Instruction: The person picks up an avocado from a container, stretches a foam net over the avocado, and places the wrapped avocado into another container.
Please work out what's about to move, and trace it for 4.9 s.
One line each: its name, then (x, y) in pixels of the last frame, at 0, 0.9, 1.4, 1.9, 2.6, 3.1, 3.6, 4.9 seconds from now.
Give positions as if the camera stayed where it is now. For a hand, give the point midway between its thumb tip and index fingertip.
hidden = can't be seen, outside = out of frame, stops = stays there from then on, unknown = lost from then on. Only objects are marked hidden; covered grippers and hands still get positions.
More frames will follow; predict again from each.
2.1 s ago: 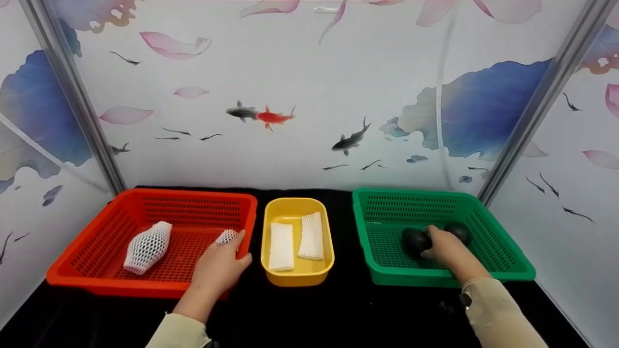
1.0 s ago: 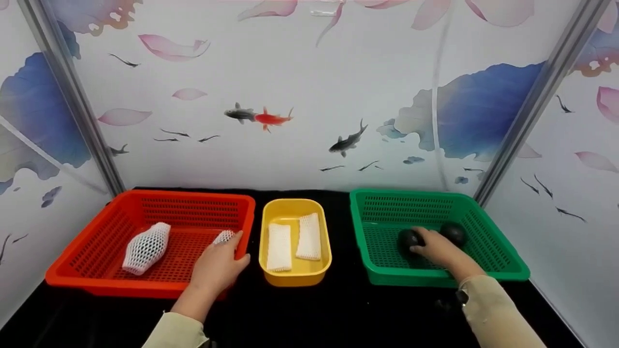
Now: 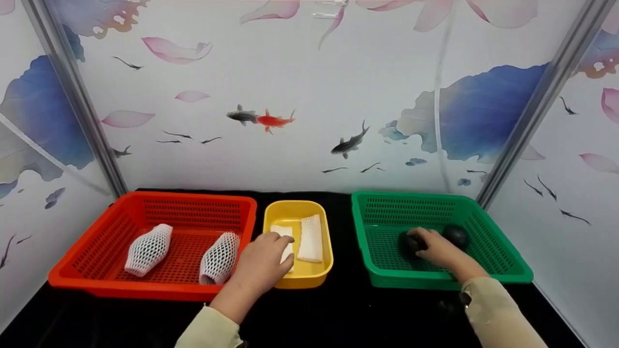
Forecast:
dark avocado: (411, 246) (412, 245) (413, 239) (404, 237) (393, 238) stops
white foam net sleeve: (310, 239) (310, 239) (310, 239) (310, 239) (310, 239) (310, 234) (306, 234) (309, 251)
left hand: (297, 247) (310, 265) (311, 266) (319, 263) (321, 261) (324, 258) (321, 255) (314, 254)
right hand: (414, 244) (412, 244) (414, 234) (409, 229) (400, 228) (398, 230) (399, 230) (406, 229)

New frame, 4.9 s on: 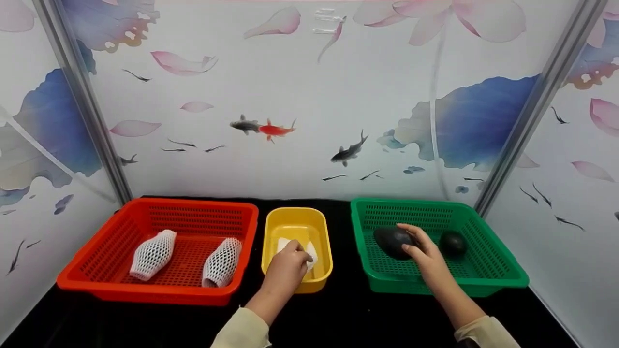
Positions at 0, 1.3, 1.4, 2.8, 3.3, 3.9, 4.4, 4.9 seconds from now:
dark avocado: (394, 243) (382, 250) (382, 251) (377, 261) (371, 265) (363, 270) (356, 274) (359, 284)
white foam net sleeve: (309, 255) (298, 261) (300, 264) hidden (312, 271) (318, 273) (320, 275) (323, 281)
left hand: (314, 259) (294, 270) (294, 269) unknown
right hand: (403, 234) (393, 241) (392, 242) (393, 248) (385, 250) (375, 257) (368, 260) (366, 265)

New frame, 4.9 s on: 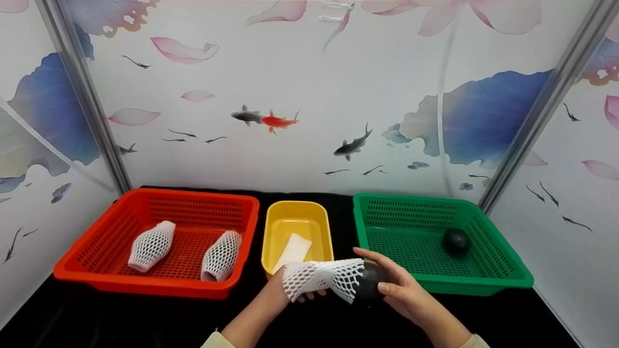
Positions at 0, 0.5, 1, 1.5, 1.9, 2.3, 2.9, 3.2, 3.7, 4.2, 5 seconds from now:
dark avocado: (361, 281) (359, 279) (358, 271) (353, 272) (345, 272) (342, 272) (336, 273) (336, 273) (338, 271) (337, 267) (338, 260)
white foam net sleeve: (324, 276) (323, 272) (327, 257) (324, 249) (319, 249) (316, 246) (310, 240) (310, 240) (314, 241) (316, 243) (324, 245)
left hand: (328, 281) (327, 274) (317, 254) (293, 237) (313, 235) (331, 243) (330, 244) (330, 244) (334, 246) (337, 246) (343, 249)
right hand: (369, 263) (370, 263) (368, 263) (364, 266) (356, 269) (350, 271) stops

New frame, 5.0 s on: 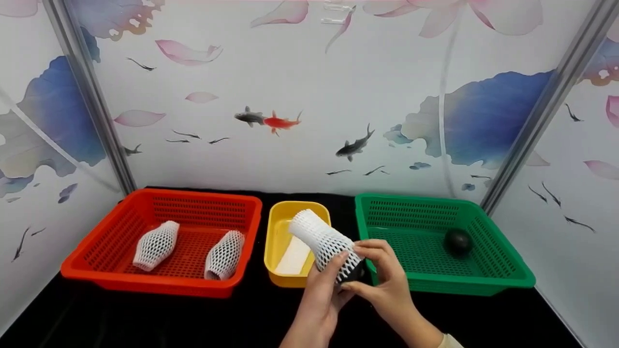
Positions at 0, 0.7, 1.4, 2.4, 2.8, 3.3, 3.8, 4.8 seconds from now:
dark avocado: (339, 259) (341, 258) (329, 264) (332, 258) (333, 256) (334, 252) (336, 250) (310, 251)
white foam net sleeve: (326, 244) (329, 245) (318, 249) (325, 247) (328, 248) (331, 250) (334, 248) (309, 249)
left hand: (345, 248) (349, 247) (330, 241) (339, 244) (341, 246) (345, 248) (346, 247) (317, 249)
right hand: (352, 266) (356, 266) (349, 273) (356, 269) (358, 268) (360, 268) (360, 268) (377, 258)

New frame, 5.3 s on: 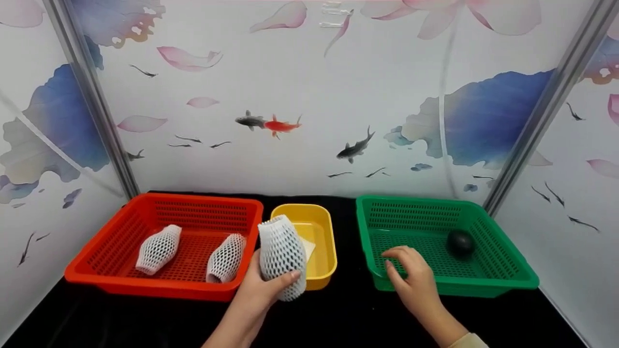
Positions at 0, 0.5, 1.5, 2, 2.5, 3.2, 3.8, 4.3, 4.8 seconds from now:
dark avocado: (282, 258) (251, 257) (194, 244) (189, 238) (189, 238) (194, 250) (195, 255) stops
white foam net sleeve: (282, 256) (251, 255) (195, 242) (190, 235) (190, 236) (194, 249) (196, 253) stops
left hand: (291, 256) (256, 255) (200, 243) (194, 237) (198, 239) (202, 252) (206, 263) (204, 263) (199, 253)
right hand: (387, 258) (381, 264) (383, 275) stops

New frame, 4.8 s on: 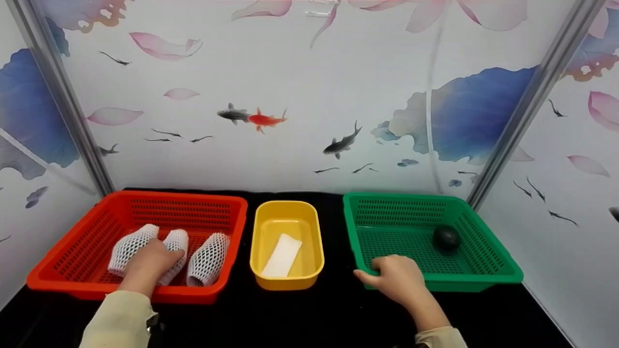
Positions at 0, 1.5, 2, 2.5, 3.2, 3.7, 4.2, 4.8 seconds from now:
left hand: (179, 253) (169, 241) (193, 234) (252, 234) (297, 254) (296, 256) (296, 260) (294, 261)
right hand: (373, 274) (366, 266) (385, 253) (400, 247) (419, 245) (438, 238) (444, 238) (443, 236)

